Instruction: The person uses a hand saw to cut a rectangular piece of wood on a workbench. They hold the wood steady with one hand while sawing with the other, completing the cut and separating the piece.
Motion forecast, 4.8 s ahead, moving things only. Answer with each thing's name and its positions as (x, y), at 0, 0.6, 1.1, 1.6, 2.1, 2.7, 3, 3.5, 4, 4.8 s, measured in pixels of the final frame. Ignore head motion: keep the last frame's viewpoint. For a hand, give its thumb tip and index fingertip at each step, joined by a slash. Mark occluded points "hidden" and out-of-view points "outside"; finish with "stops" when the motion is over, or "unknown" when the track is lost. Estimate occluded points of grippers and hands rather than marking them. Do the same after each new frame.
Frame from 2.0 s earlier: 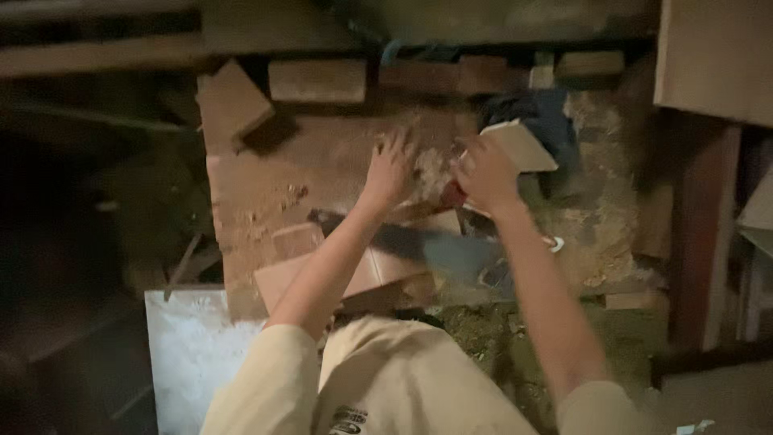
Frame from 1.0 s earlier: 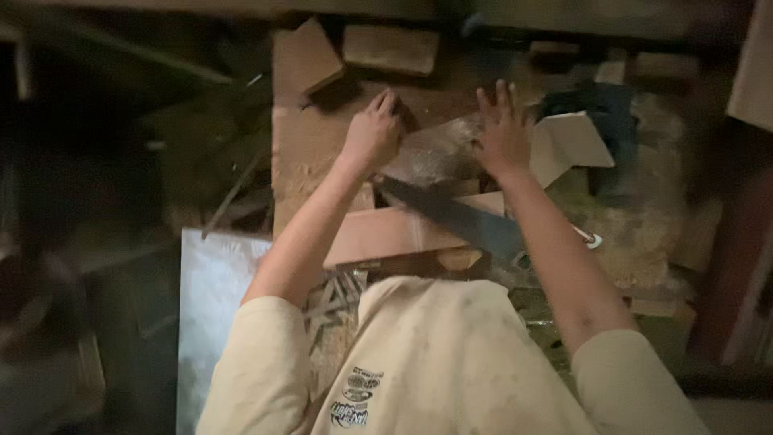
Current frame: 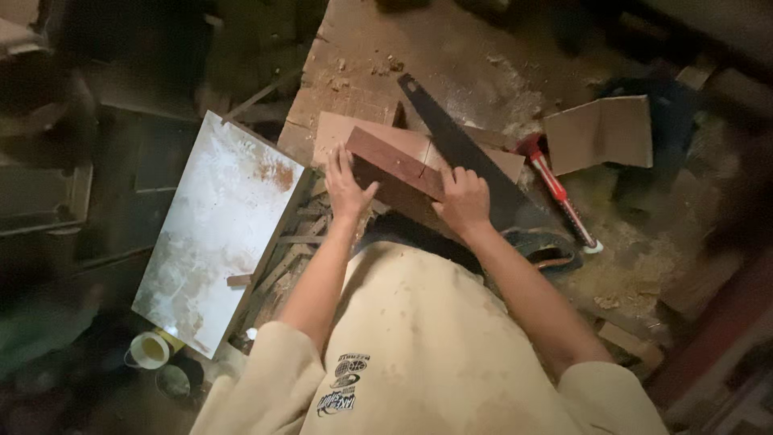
hand saw: (489, 181) (489, 181) (489, 181) (489, 181) (489, 181) (496, 171) (490, 177) (499, 170) (513, 186) (471, 182)
reddish-brown wood strip: (396, 163) (393, 146) (388, 218) (385, 199) (369, 155) stops
short wide wooden block: (369, 97) (369, 97) (369, 97) (369, 97) (369, 97) (369, 90) (380, 75) (350, 77) (340, 60) (340, 60)
left hand: (379, 184)/(340, 142) (354, 173)/(356, 106) (368, 172)/(371, 115) (366, 176)/(372, 124) (362, 147)/(344, 105) (396, 111)/(359, 61) (391, 97)/(377, 42) (393, 116)/(393, 80) (406, 193)/(407, 131) (390, 169)/(413, 116)
right hand: (436, 205)/(445, 169) (431, 200)/(442, 170) (425, 269)/(444, 251) (409, 226)/(434, 219) (490, 229)/(510, 222) (518, 252)/(533, 245) (508, 261)/(523, 258) (507, 255)/(524, 256) (493, 253)/(491, 255) (462, 263)/(458, 263)

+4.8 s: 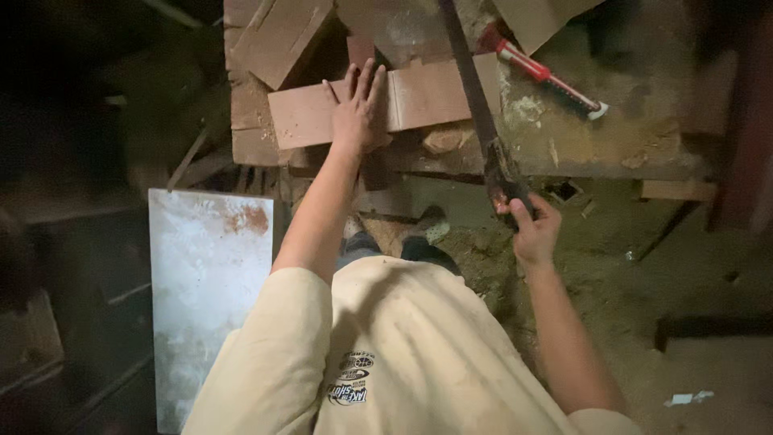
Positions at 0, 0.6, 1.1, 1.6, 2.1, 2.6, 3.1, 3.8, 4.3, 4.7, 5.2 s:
hand saw: (479, 109) (473, 111) (394, 107) (360, 120) (368, 146) (372, 105) (390, 174) (389, 165) (392, 166) (377, 106) (393, 163)
long pale wooden plank: (386, 100) (364, 103) (356, 105) (350, 99) (351, 95) (352, 94) (349, 89) (351, 86) (359, 89) stops
left hand: (377, 141)/(378, 67) (374, 150)/(357, 68) (355, 83)/(336, 54) (360, 85)/(352, 55) (355, 98)/(357, 63) (350, 97)/(358, 66) (347, 102)/(354, 69) stops
right hand: (513, 202)/(506, 204) (516, 199)/(512, 196) (424, 218)/(424, 223) (399, 227)/(401, 233) (407, 272)/(409, 262) (402, 219)/(405, 220) (422, 299)/(426, 300) (422, 288)/(426, 288) (420, 292)/(422, 288) (401, 221)/(403, 219) (424, 283)/(426, 281)

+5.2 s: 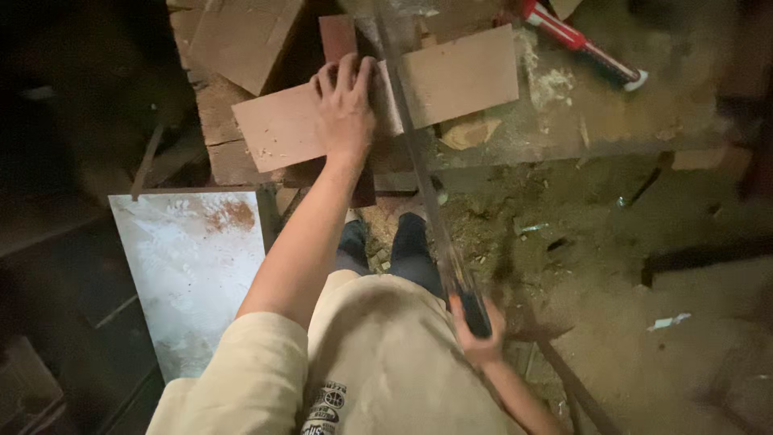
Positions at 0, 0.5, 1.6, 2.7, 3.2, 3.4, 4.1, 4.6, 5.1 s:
hand saw: (426, 187) (427, 199) (413, 139) (427, 204) (416, 133) (427, 187) (420, 184) (416, 127) (430, 208)
right hand: (454, 298)/(455, 296) (454, 319)/(456, 312) (429, 243)/(433, 245) (452, 325)/(455, 323) (428, 238)/(430, 238) (449, 309)/(454, 309) (441, 303)/(442, 299) (427, 231)/(428, 229) (452, 329)/(456, 330)

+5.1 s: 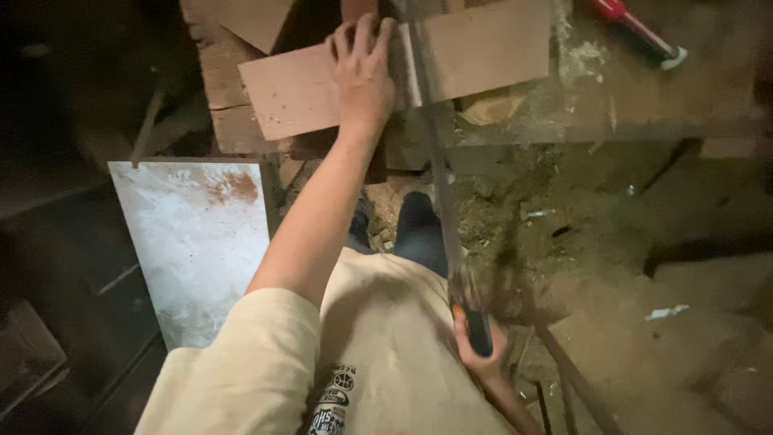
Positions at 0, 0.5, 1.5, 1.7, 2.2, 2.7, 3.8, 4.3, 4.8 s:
hand saw: (441, 187) (435, 161) (444, 190) (433, 125) (444, 193) (432, 118) (437, 183) (437, 151) (433, 102)
left hand: (377, 66)/(386, 19) (374, 61)/(386, 20) (373, 63)/(385, 19) (371, 56)/(384, 20) (370, 60)/(380, 16) (360, 55)/(372, 10) (363, 61)/(375, 17) (369, 52)/(379, 10) (365, 56)/(381, 8)
right hand: (457, 313)/(461, 314) (447, 280)/(451, 286) (464, 316)/(467, 320) (446, 234)/(448, 236) (462, 316)/(466, 317) (437, 224)/(438, 221) (455, 308)/(455, 312) (449, 285)/(453, 283) (437, 215)/(437, 215)

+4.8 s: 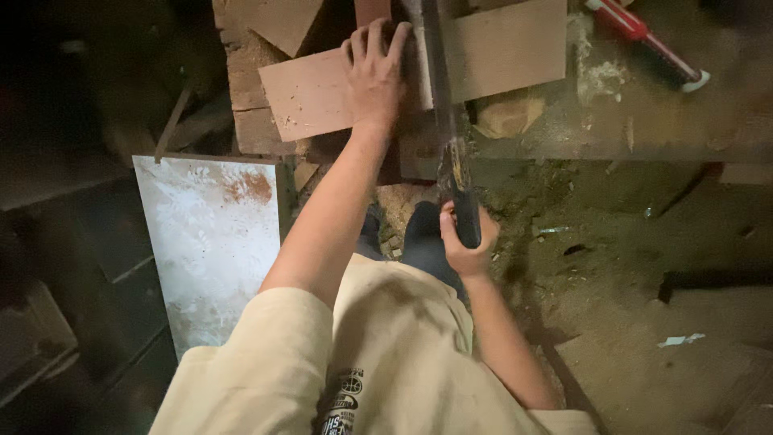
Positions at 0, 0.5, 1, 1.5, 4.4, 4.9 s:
hand saw: (447, 115) (457, 187) (455, 185) (440, 128) (456, 198) (445, 210)
long pale wooden plank: (415, 68) (416, 75) (421, 79) (416, 70) hidden (404, 82)
right hand: (448, 224)/(448, 224) (470, 313)/(472, 314) (466, 298)/(467, 294) (447, 227)/(446, 226) (460, 305)/(461, 297) (459, 318)/(463, 321)

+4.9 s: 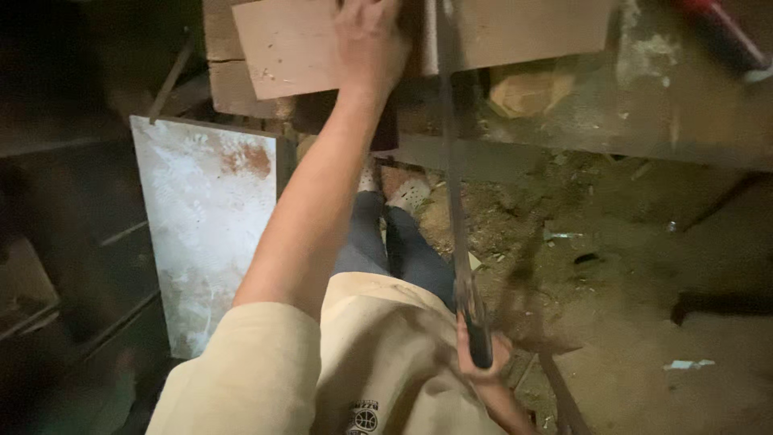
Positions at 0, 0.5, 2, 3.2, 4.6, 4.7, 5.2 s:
hand saw: (455, 193) (452, 154) (459, 181) (469, 107) (459, 82) (461, 81) (476, 75)
long pale wooden plank: (423, 34) (430, 31) (421, 32) (431, 30) (424, 35) (426, 37) (437, 51)
left hand: (382, 20)/outside (383, 15)/outside (400, 13)/outside (411, 22)/outside (402, 10)/outside (405, 19)/outside (413, 27)/outside
right hand: (459, 316)/(463, 320) (446, 280)/(449, 279) (454, 308)/(455, 313) (455, 259)/(457, 255) (447, 200)/(445, 197) (436, 211)/(437, 207) (462, 213)/(461, 207)

